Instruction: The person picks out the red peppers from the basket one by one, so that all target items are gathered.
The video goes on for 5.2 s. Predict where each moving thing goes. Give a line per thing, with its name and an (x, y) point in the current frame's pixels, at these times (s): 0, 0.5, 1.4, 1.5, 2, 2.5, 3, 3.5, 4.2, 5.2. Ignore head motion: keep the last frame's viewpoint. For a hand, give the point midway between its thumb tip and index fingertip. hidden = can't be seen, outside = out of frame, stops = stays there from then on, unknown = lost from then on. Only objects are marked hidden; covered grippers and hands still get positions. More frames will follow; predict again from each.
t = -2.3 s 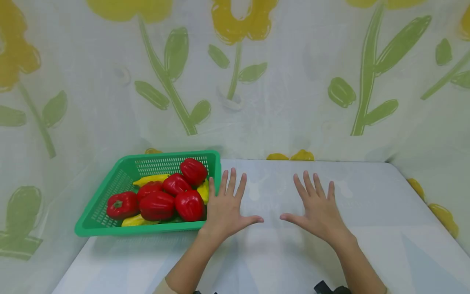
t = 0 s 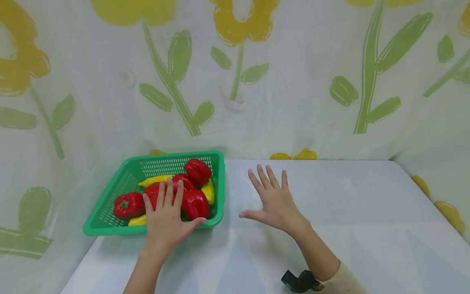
left hand: (190, 202) (173, 204) (138, 209) (134, 211) (115, 213) (103, 214) (99, 214) (98, 213) (102, 212) (102, 212)
right hand: (243, 194) (228, 196) (212, 198) (210, 199) (209, 197) (208, 199) stops

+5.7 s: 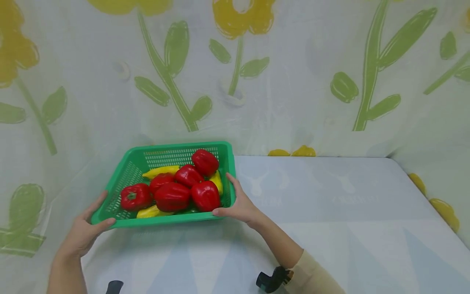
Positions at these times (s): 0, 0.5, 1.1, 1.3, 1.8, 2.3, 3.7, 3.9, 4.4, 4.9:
green plastic basket: (168, 185) (169, 185) (187, 183) (188, 182) stops
red bell pepper: (206, 196) (206, 196) (223, 195) stops
red bell pepper: (205, 163) (204, 162) (220, 160) (219, 160) (218, 160) (215, 161) stops
left hand: (108, 205) (109, 203) (128, 198) (128, 199) stops
right hand: (217, 191) (219, 191) (238, 191) (239, 191) (241, 192) (242, 192) (242, 192) (243, 193) (250, 187) (246, 176)

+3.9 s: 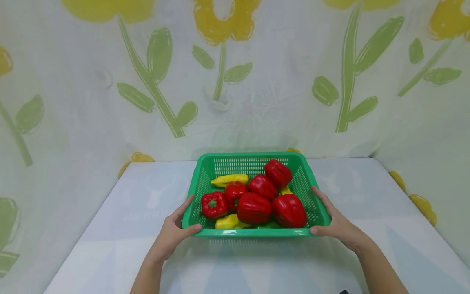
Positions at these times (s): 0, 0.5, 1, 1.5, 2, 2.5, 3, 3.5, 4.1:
red bell pepper: (289, 211) (289, 211) (289, 211) (289, 211) (289, 211) (289, 211) (287, 210) (287, 207) (292, 197)
right hand: (311, 207) (318, 201) (317, 190) (301, 187) (285, 192) (278, 205) (279, 211) (280, 206) (286, 194)

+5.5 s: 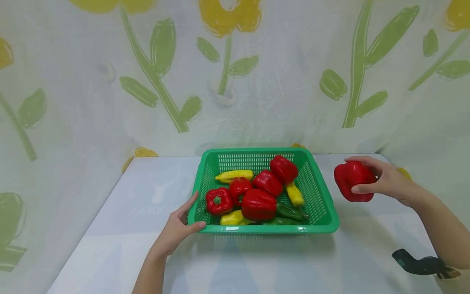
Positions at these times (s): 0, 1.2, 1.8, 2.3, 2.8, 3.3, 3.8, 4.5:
red bell pepper: (355, 181) (344, 180) (334, 177) (328, 174) stops
right hand: (350, 176) (338, 175) (328, 171) (322, 167) (321, 166) (325, 161) (327, 153) (315, 145)

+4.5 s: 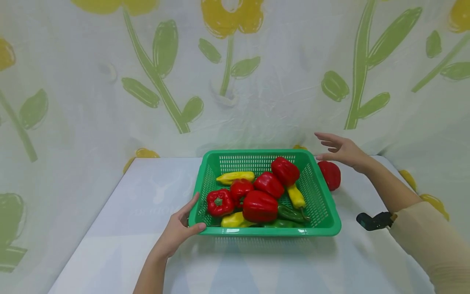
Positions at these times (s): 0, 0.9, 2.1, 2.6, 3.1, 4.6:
red bell pepper: (286, 171) (286, 171) (289, 174) (291, 177) (291, 179) (310, 160)
right hand: (316, 146) (279, 151) (277, 168) (281, 174) (283, 179) (307, 160)

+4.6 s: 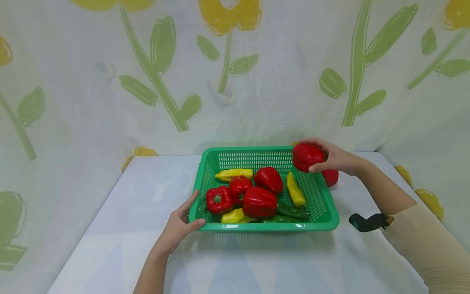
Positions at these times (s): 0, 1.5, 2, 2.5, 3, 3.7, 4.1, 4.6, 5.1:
red bell pepper: (308, 157) (345, 158) (359, 163) (356, 170) (349, 171) stops
right hand: (305, 157) (346, 160) (359, 164) (356, 171) (349, 172) (349, 171) (352, 164) (352, 156) (341, 160)

